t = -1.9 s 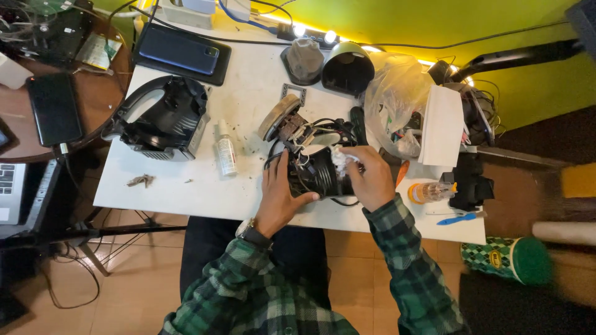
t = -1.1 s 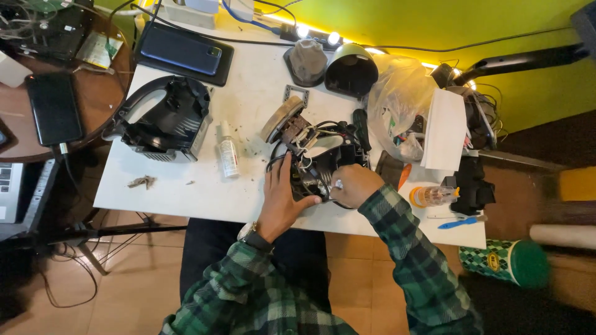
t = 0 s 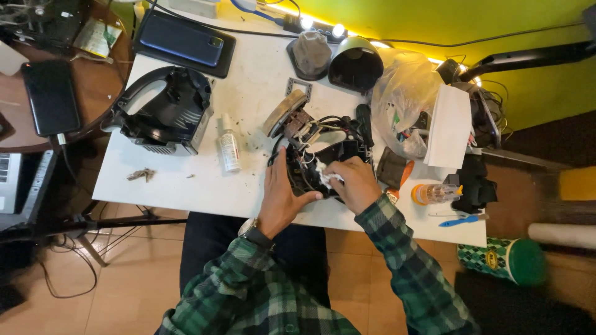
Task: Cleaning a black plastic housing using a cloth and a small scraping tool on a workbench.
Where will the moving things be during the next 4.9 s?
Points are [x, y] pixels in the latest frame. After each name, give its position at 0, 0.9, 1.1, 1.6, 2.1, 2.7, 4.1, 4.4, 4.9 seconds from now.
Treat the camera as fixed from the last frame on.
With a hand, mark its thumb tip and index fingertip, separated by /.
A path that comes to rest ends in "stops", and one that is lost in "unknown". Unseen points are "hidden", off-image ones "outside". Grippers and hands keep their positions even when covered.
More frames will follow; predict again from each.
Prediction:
crumpled white cloth: [327, 176] [294, 164] [291, 168] [317, 180] [389, 165] [367, 185] [377, 172] [361, 169] [368, 173]
black plastic housing with wires: [328, 156] [335, 162] [335, 160] [326, 158] [327, 163] [331, 160] [323, 128] stops
round metal electric motor: [291, 118] [291, 119] [292, 119] [289, 120] [287, 118] [293, 118] [254, 105] stops
left hand: [326, 196]/[282, 146] [306, 190]/[274, 149] [311, 196]/[275, 151] [322, 200]/[276, 148] [326, 198]/[277, 148] [328, 193]/[285, 144] [307, 161]/[279, 114] stops
right hand: [332, 179]/[326, 174] [297, 172]/[297, 174] [300, 172]/[299, 178] [324, 166]/[320, 160] [418, 168]/[414, 162] [385, 177]/[378, 173] [383, 171]/[389, 165] [361, 169]/[371, 158] [402, 192]/[398, 180]

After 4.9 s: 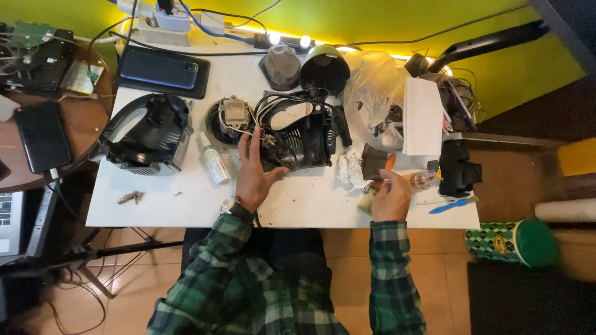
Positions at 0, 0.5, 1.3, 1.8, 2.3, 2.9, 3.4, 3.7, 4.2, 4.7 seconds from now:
orange-handled paintbrush: [383, 178] [383, 178] [383, 178] [383, 184] [392, 180] [336, 134] [321, 150] [321, 138] [317, 135] [328, 131]
left hand: [290, 167]/[255, 125] [290, 166]/[254, 124] [289, 168]/[254, 127] [290, 165]/[253, 125] [288, 169]/[253, 127] [286, 166]/[265, 129] stops
right hand: [387, 184]/[381, 173] [385, 193]/[387, 187] [383, 184]/[384, 176] [358, 204]/[369, 193] [369, 206]/[391, 189] [322, 125]/[327, 122] [312, 147]/[311, 143] [314, 133]/[315, 130] [309, 140]/[316, 137] [323, 122]/[331, 122]

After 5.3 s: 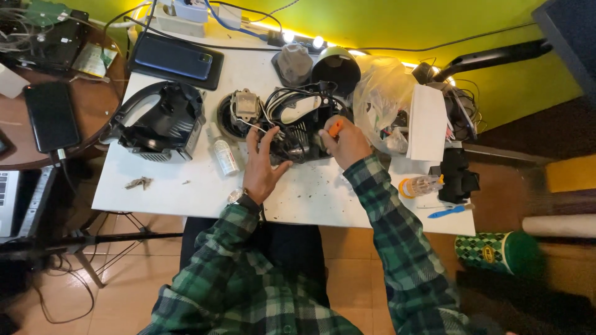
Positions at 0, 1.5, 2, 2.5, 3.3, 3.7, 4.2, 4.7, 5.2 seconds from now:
orange-handled paintbrush: [333, 130] [335, 133] [345, 131] [323, 135] [325, 129] [326, 122] [321, 124] [333, 121] [380, 140]
right hand: [322, 130]/[327, 129] [324, 133]/[328, 134] [338, 127]/[341, 128] [314, 133]/[315, 134] [324, 131]/[332, 119] [319, 121]/[328, 115] [313, 128]/[319, 122] [323, 120]/[329, 117] [385, 135]/[392, 137]

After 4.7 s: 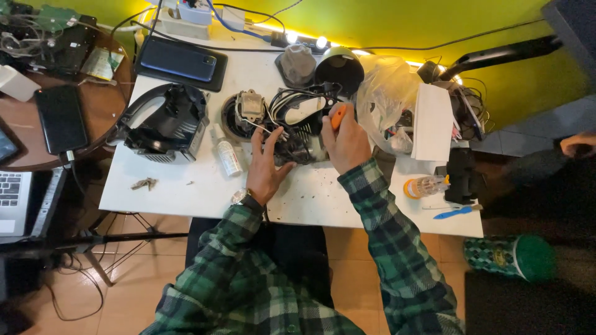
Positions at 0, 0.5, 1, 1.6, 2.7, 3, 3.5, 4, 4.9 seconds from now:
orange-handled paintbrush: [335, 120] [384, 139] [337, 179] [328, 185] stops
small clear spray bottle: [227, 154] [227, 154] [227, 154] [227, 154] [337, 174] [340, 176] [334, 179] [338, 170] [336, 164]
left hand: [294, 161]/[280, 126] [294, 161]/[279, 126] [294, 162]/[278, 127] [279, 121]/[263, 79] [295, 160]/[279, 125] stops
right hand: [326, 119]/[332, 116] [389, 134]/[396, 135] [345, 192]/[339, 170] [239, 160]/[246, 149] [336, 183]/[330, 171] [336, 177]/[336, 166] [339, 163]/[327, 161] [358, 138]/[331, 165] [342, 139]/[330, 166]

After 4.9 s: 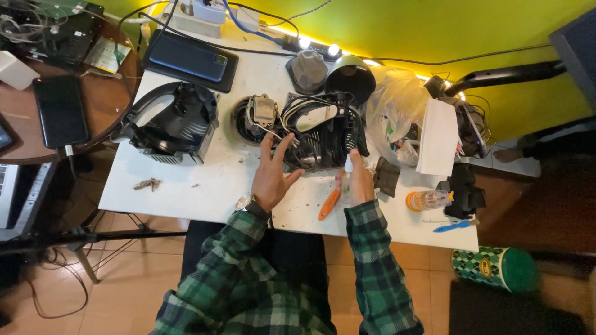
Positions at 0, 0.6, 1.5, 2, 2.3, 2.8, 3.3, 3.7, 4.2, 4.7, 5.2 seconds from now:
small clear spray bottle: [347, 179] [350, 183] [343, 180] [337, 168] [334, 180] [335, 183] [341, 188] [344, 190] [355, 189] [281, 163] [228, 170]
right hand: [351, 152]/[337, 177] [353, 157]/[337, 181] [344, 154]/[333, 184] [340, 144]/[329, 170] [331, 159]/[327, 191] [333, 163]/[328, 190] [338, 168]/[332, 196] [346, 165]/[334, 195] [362, 165]/[345, 192] [262, 174]/[272, 150] [223, 178]/[221, 154]

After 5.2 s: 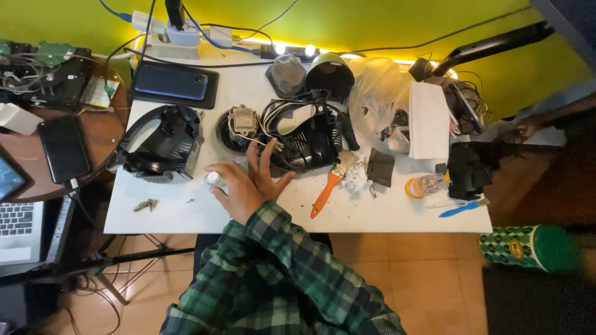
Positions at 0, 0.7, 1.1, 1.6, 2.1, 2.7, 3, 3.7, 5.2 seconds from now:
crumpled white cloth: [356, 175] [356, 175] [356, 175] [364, 169] [329, 142] [310, 136] [312, 137] [313, 139] [301, 149]
right hand: [212, 189]/[206, 166] [341, 193]/[343, 182] [350, 191]/[362, 173] [365, 171]/[369, 164] [331, 142]/[336, 133] [309, 141]/[316, 121] [317, 142]/[316, 133] [325, 140]/[321, 134] [310, 154]/[305, 150]

